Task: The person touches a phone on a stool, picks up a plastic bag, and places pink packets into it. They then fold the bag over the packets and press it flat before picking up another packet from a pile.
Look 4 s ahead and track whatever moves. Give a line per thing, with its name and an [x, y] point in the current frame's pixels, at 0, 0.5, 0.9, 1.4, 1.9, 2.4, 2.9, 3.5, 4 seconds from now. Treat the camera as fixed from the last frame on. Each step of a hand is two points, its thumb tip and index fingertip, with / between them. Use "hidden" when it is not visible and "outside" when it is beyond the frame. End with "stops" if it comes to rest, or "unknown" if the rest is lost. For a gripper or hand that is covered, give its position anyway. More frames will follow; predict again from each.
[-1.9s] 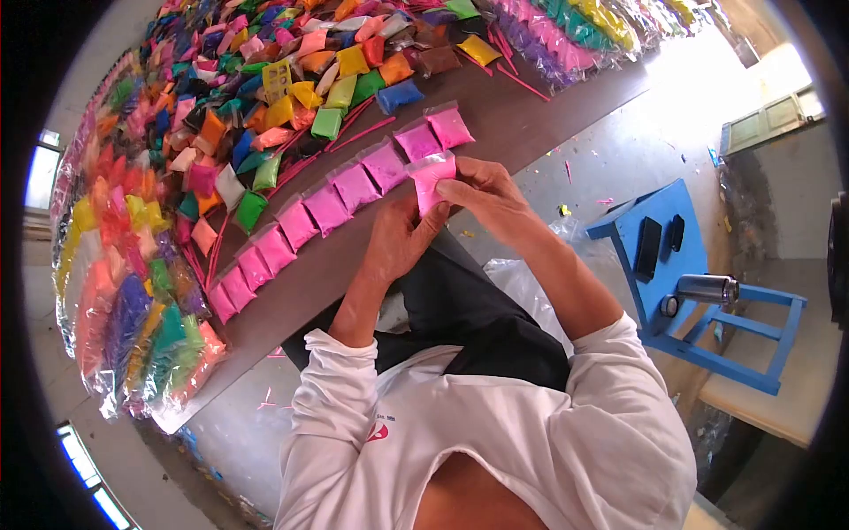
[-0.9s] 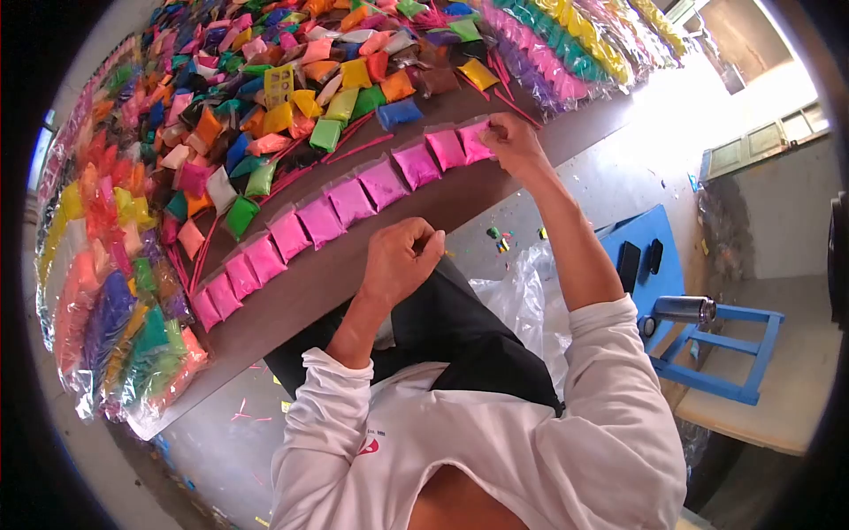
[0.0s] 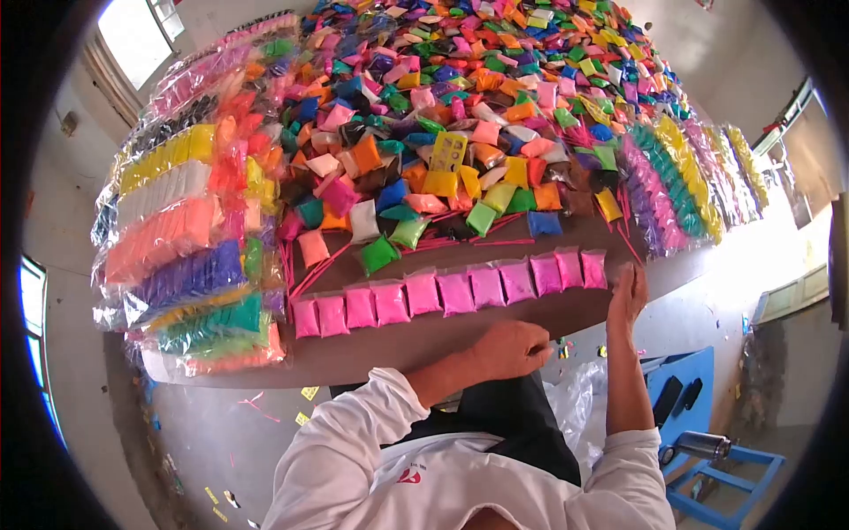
pink clay packet: hidden hidden [383, 67] [382, 72] [483, 167] [561, 307] [573, 326] [567, 335] [561, 329]
left hand: [548, 353]/[537, 350] [537, 365]/[527, 359] [536, 360]/[527, 357] [537, 358]/[530, 356] [537, 341]/[527, 341] [545, 318]/[541, 329] [561, 330]/[561, 326] [558, 328]/[552, 330] [542, 305]/[543, 326]
right hand: [628, 267]/[622, 272] [614, 226]/[612, 227] [396, 100]/[403, 95] [374, 97]/[378, 91] [512, 171]/[500, 160] [561, 331]/[565, 313] [566, 331]/[555, 318] [562, 321]/[555, 323] [561, 310]/[554, 310]

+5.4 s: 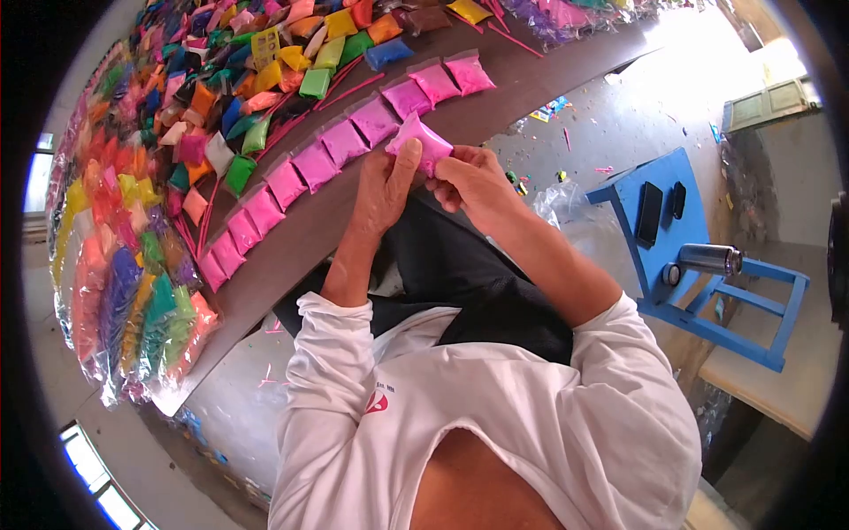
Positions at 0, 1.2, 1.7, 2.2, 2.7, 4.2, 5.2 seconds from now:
pink clay packet: [419, 143] [418, 144] [452, 142] [428, 148] [430, 148] [430, 149] [518, 58]
left hand: [415, 142]/[417, 168] [409, 141]/[416, 172] [405, 141]/[415, 171] [427, 154]/[437, 161] [423, 155]/[423, 177] [422, 154]/[420, 183] [430, 166]/[410, 187]
right hand: [434, 156]/[430, 170] [461, 161]/[453, 145] [466, 144]/[456, 145] [452, 146]/[437, 140] [453, 145]/[446, 128] [525, 153]/[535, 134] [522, 62]/[521, 66]

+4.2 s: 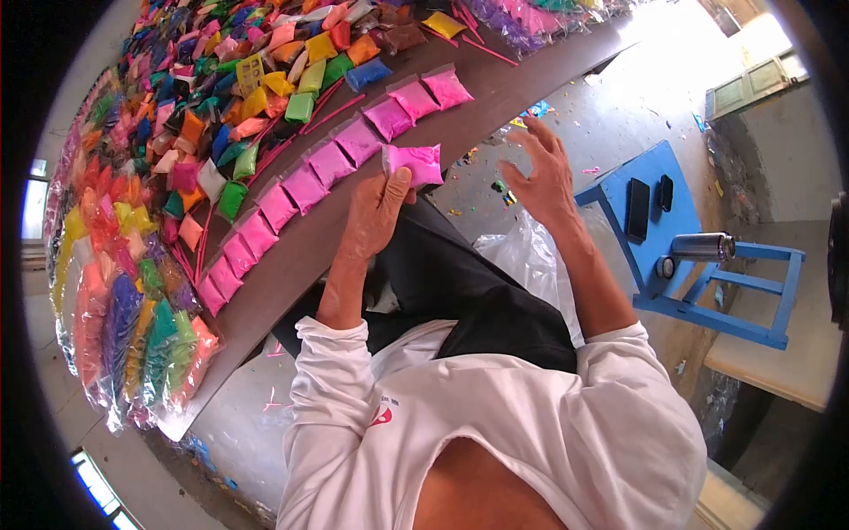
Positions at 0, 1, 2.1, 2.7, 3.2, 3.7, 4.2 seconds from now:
pink clay packet: [413, 164] [493, 68] [479, 75] stops
left hand: [405, 170]/[405, 198] [413, 181]/[396, 203] [417, 194]/[400, 205] [417, 202]/[405, 206] [422, 201]/[413, 181] [400, 215]/[409, 176] [422, 198]/[409, 197]
right hand: [505, 161]/[513, 142] [497, 72]/[496, 76] [396, 110]/[401, 92] [331, 162]/[334, 144] [275, 212]/[266, 192] [248, 256]/[232, 236] [226, 305]/[218, 293]

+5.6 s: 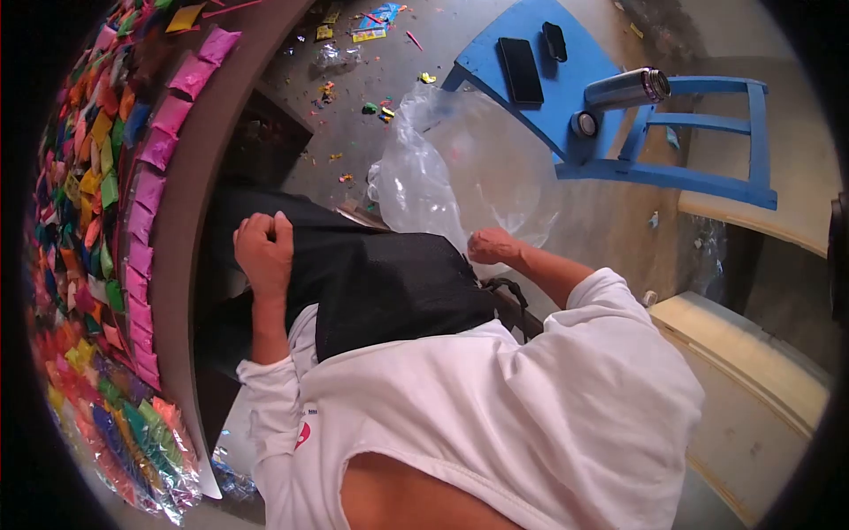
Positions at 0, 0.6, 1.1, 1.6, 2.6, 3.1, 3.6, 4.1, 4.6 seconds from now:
small clear plastic bag: hidden hidden [477, 125] [494, 127] [210, 268] [191, 314] [171, 322] [176, 298] [164, 309]
left hand: [276, 217]/[271, 239] [277, 214]/[272, 238] [277, 211]/[270, 235] [276, 225]/[271, 246] [185, 291]/[214, 267] [177, 346]/[215, 325] [175, 381]/[225, 376] [179, 368]/[230, 378] [188, 362]/[242, 354]
right hand: [472, 250]/[479, 252] [460, 157]/[459, 146] [486, 131]/[487, 141] [512, 113]/[489, 122] [219, 242]/[220, 272] [224, 305]/[213, 275] [208, 278]/[210, 276] [193, 250]/[172, 179] [120, 247]/[127, 243]

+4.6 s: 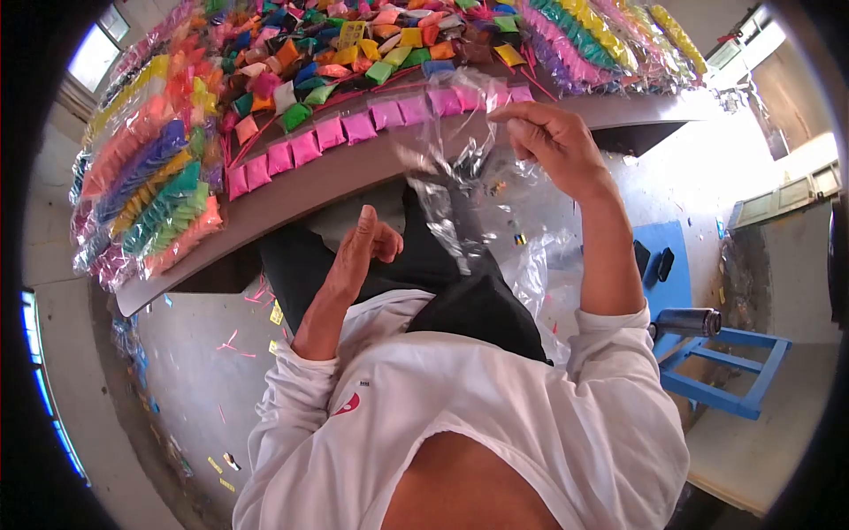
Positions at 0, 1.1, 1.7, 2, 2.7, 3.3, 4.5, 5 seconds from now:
small clear plastic bag: [458, 166] [427, 187] [413, 200] [418, 201] [431, 187] [415, 220] [527, 139] [437, 188]
left hand: [363, 205]/[388, 252] [368, 189]/[372, 220] [350, 199]/[355, 239] [338, 210]/[340, 248] [334, 204]/[339, 242] [339, 205]/[344, 244] [414, 235]/[411, 252] [368, 161]/[392, 177]
right hand: [510, 123]/[496, 125] [475, 146]/[480, 108] [473, 167]/[480, 155] [505, 139]/[503, 137] [526, 118]/[520, 123] [496, 144]/[512, 124] [506, 190]/[512, 189] [443, 257]/[447, 249]

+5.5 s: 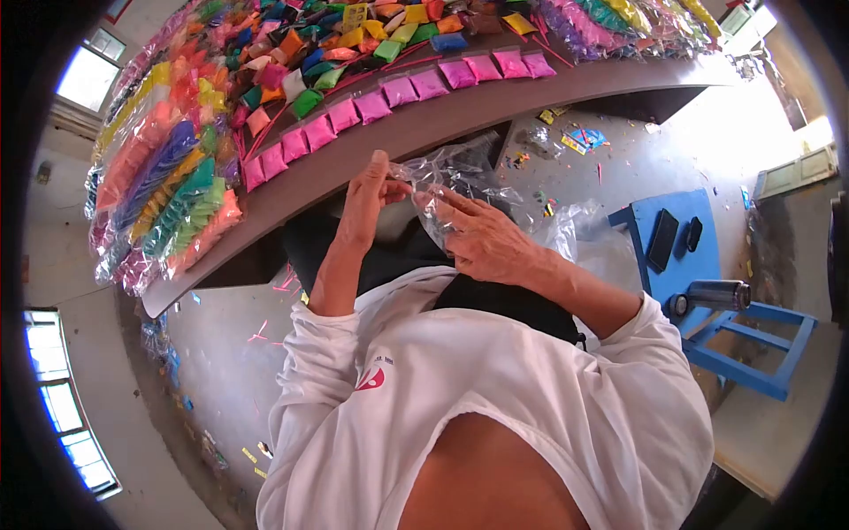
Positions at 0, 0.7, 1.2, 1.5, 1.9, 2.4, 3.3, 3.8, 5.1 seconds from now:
small clear plastic bag: [454, 185] [473, 192] [504, 183] [510, 184] [487, 178] [484, 173] [495, 186] [490, 183] [461, 198]
left hand: [377, 155]/[399, 174] [411, 174]/[421, 196] [425, 180]/[422, 187] [420, 186]/[422, 194] [415, 179]/[419, 204] [422, 186]/[425, 210] [433, 200]/[424, 222] [435, 196]/[427, 219] [410, 207]/[399, 223]
right hand: [460, 253]/[456, 245] [424, 222]/[436, 220] [442, 213]/[447, 194] [442, 216]/[432, 192] [439, 224]/[430, 204] [450, 215]/[440, 206] [448, 235]/[444, 222] [452, 232]/[446, 217] [488, 232]/[485, 224]

